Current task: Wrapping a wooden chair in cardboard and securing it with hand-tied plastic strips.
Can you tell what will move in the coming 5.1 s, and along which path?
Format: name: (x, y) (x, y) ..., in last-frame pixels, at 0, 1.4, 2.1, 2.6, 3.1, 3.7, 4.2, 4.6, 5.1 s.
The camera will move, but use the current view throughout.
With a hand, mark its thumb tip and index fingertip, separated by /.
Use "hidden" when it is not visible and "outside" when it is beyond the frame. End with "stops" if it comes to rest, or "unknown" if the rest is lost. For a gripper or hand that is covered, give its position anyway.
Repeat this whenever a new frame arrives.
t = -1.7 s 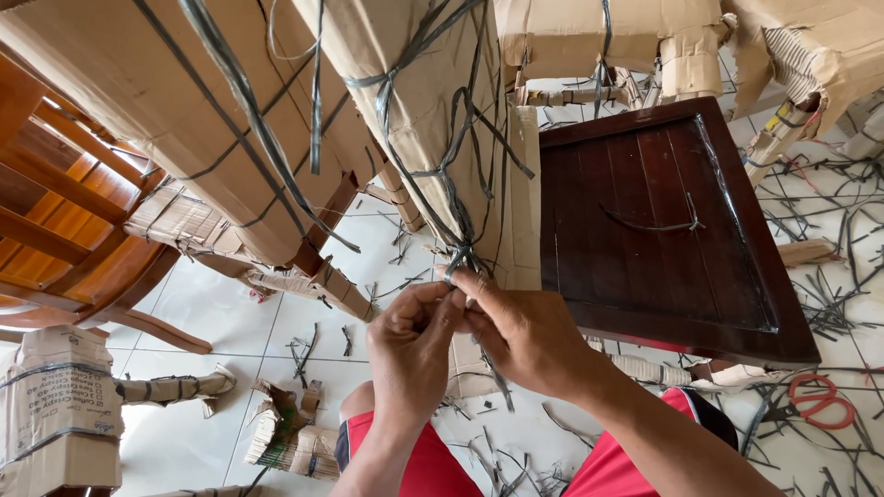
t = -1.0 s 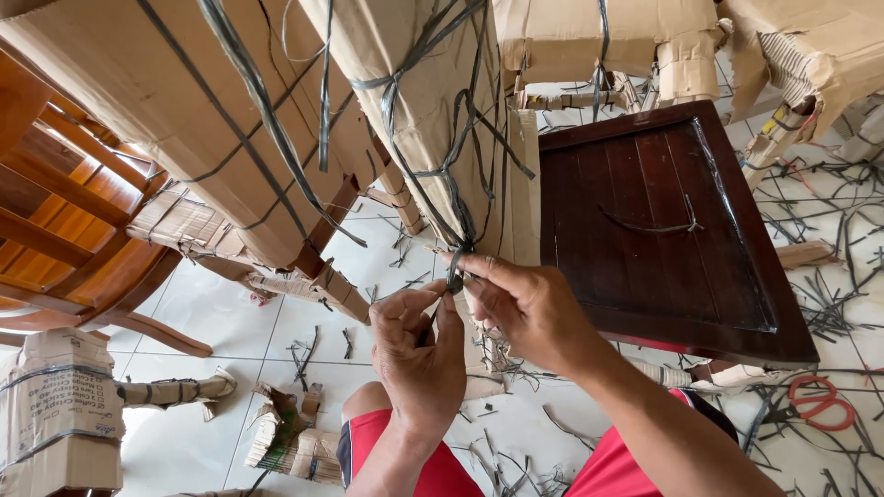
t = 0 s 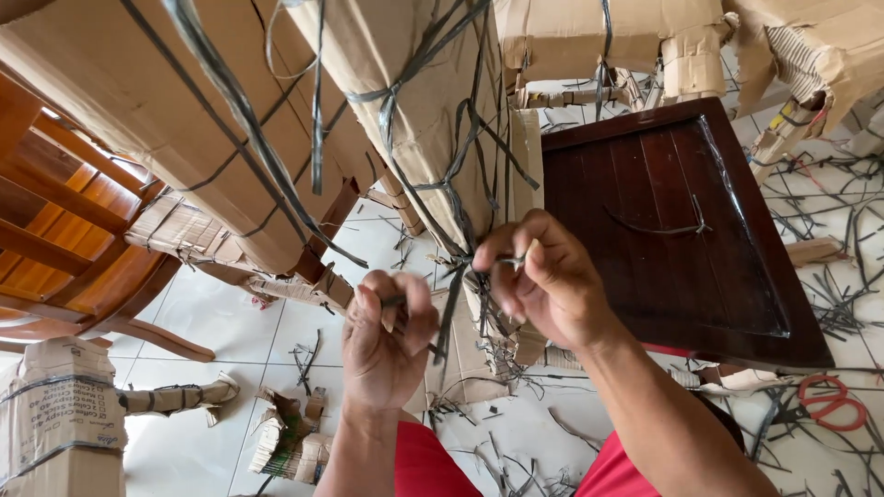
dark wooden chair: (653, 232) (582, 240) (581, 261) (576, 245) (574, 245) (597, 246) (596, 234) stops
cardboard wrap on chair back: (428, 110) (366, 119) (450, 168) (461, 181) (461, 180) (490, 175) (497, 172) (497, 174) (491, 187)
knotted grey plastic strip: (460, 269) (374, 251) stops
left hand: (363, 287)/(384, 321) (414, 262)/(407, 265) (501, 287)/(491, 259) (490, 273)/(486, 266) (488, 273)/(491, 267) (538, 303)/(533, 286) (542, 309)/(544, 289) (549, 301)/(543, 284) (549, 300)/(542, 285)
right hand: (530, 244)/(519, 257) (658, 348)/(685, 313) (619, 379)/(639, 349) (685, 392)/(678, 401) (700, 450)/(701, 456) (700, 411)/(698, 410) (701, 341)/(712, 319) (695, 355)/(701, 350) (698, 349)/(701, 324)

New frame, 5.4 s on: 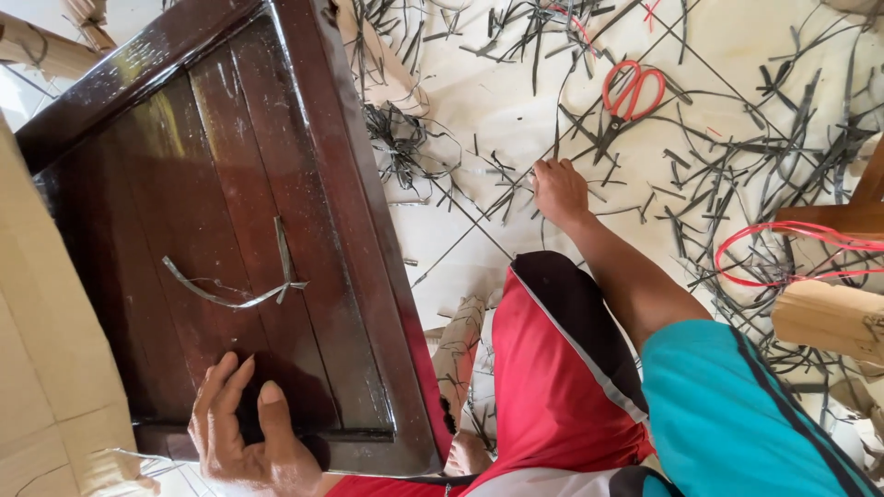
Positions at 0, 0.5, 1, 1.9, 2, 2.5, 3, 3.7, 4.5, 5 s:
dark wooden chair: (235, 251) (225, 256) (230, 251) (186, 307) stops
cardboard wrap on chair back: (44, 331) (12, 329) (7, 329) outside outside outside outside outside outside outside
long grey plastic strip: (558, 110) (546, 113) (552, 119) outside outside outside outside outside outside outside
left hand: (271, 384)/(254, 369) (263, 384)/(250, 373) (265, 387)/(252, 370) outside outside outside outside outside (94, 480)/outside (107, 327)/(63, 292)
right hand: (539, 180)/(541, 175) (568, 174)/(557, 149) (572, 151)/(577, 148) (380, 302)/(388, 323) (378, 251)/(397, 281) (341, 85)/(330, 95) (377, 66)/(346, 38) (306, 247)/(286, 224) (310, 270)/(289, 257) (320, 271)/(304, 258)

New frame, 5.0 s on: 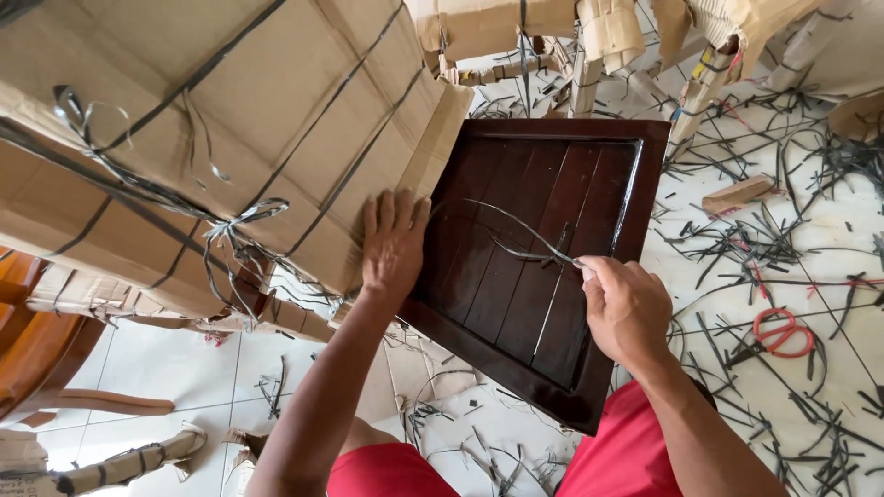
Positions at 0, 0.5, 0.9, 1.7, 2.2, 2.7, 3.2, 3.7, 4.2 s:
cardboard wrap on chair back: (262, 124) (283, 112) (277, 115) (299, 111) (289, 115) (284, 114) (285, 101) (296, 105) (295, 120)
long grey plastic strip: (483, 204) (496, 220) (489, 214) (493, 196) (517, 192) (450, 216) (445, 221) (440, 215) (439, 213)
left hand: (418, 227)/(426, 198) (419, 209)/(429, 176) (447, 162)/(456, 135) (447, 138)/(445, 101) (463, 169)/(460, 139) (387, 267)/(330, 264) (366, 254)/(290, 247) (366, 260)/(316, 257) (361, 275)/(334, 265)

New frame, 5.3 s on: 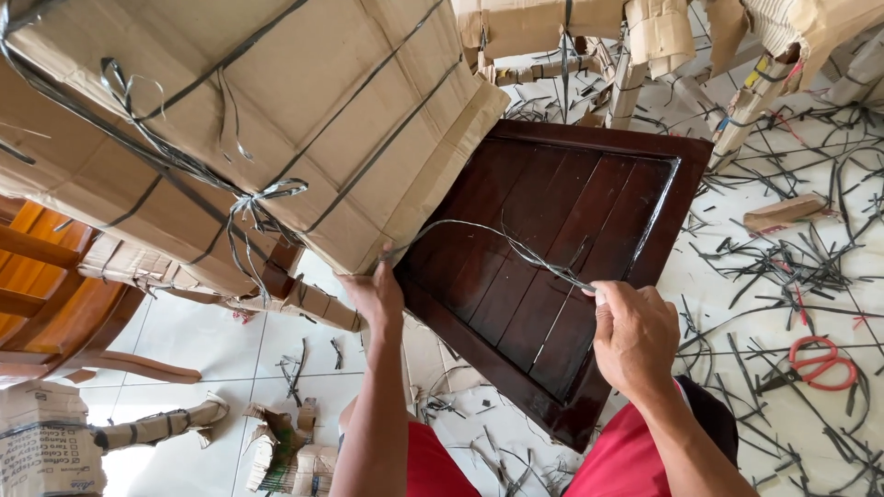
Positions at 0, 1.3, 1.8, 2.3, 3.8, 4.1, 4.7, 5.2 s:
cardboard wrap on chair back: (304, 110) (309, 119) (321, 124) (326, 130) (331, 140) stops
long grey plastic strip: (456, 221) (508, 302) (502, 308) (474, 337) stops
left hand: (391, 244)/(358, 254) (364, 285)/(345, 289) (370, 274)/(358, 279) (357, 274)/(355, 281) (362, 287)/(354, 280) (371, 300)/(338, 297) (377, 278)/(389, 272) (369, 259)/(374, 251)
right hand: (599, 300)/(592, 288) (598, 293)/(595, 290) (594, 299)/(592, 289) (452, 253)/(461, 226) (450, 192)/(453, 196) (456, 183)/(438, 194) (467, 188)/(418, 199) (429, 185)/(423, 202)

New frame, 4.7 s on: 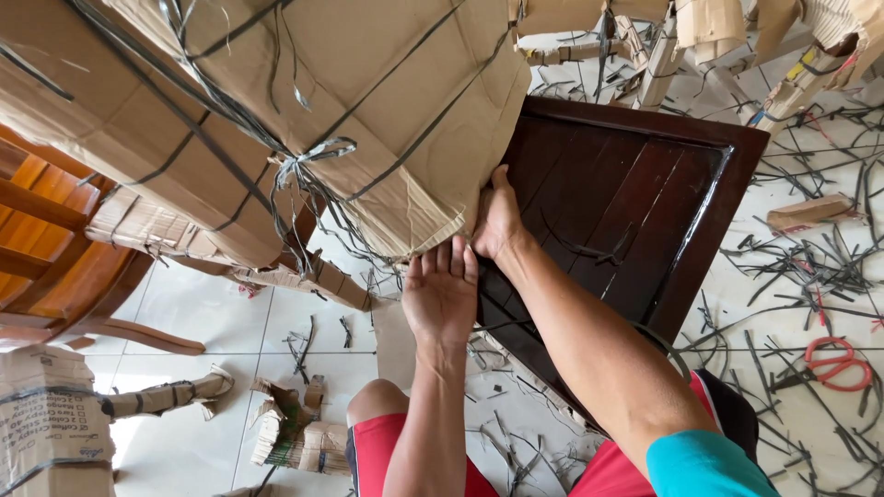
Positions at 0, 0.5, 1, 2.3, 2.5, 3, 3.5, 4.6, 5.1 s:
cardboard wrap on chair back: (366, 110) (364, 108) (360, 116) (344, 124) (342, 125) (333, 129) (333, 135) (332, 138) (341, 126)
left hand: (412, 256)/(425, 250) (405, 236)/(409, 228) (414, 248)/(414, 239) (414, 253)/(421, 234) (413, 254)/(417, 235) (427, 247)/(443, 241) (424, 249)/(425, 242) (418, 245)/(424, 235) (455, 255)/(378, 258)
right hand: (506, 163)/(452, 175) (466, 160)/(456, 178) (455, 155)/(451, 165) (526, 101)/(501, 102) (524, 97)/(494, 95) (518, 100)/(497, 94) (511, 104)/(486, 103) (506, 102)/(491, 114) (510, 98)/(498, 119)

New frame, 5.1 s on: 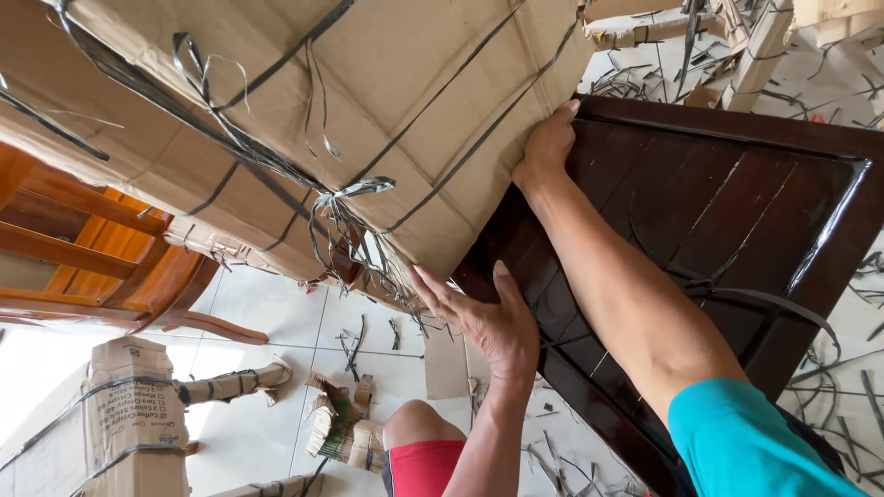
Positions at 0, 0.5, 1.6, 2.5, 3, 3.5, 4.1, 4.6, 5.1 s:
cardboard wrap on chair back: (387, 117) (375, 112) (339, 125) (380, 145) (381, 152) (411, 233) stops
long grey plastic strip: (580, 337) (580, 337) (580, 337) (580, 337) (635, 326) (635, 313) (643, 320) (638, 325) (634, 329)
knotted grey plastic strip: (381, 237) (381, 237) (381, 237) (381, 237) (381, 237) (381, 237) (381, 237) (348, 320) (341, 320)
left hand: (502, 264)/(419, 264) (446, 220)/(402, 237) (429, 252)/(386, 260) (441, 261)/(387, 258) (451, 285)/(396, 282) (428, 408)/(407, 386) (453, 307)/(382, 288) (356, 375)/(365, 382) (374, 487)/outside
right hand: (577, 83)/(560, 106) (565, 91)/(549, 114) (542, 61)/(557, 34) (700, 296)/(676, 274) (741, 285)/(751, 288) (754, 283)/(764, 287) (761, 285)/(771, 290) (751, 290)/(760, 294) (749, 281)/(759, 290)

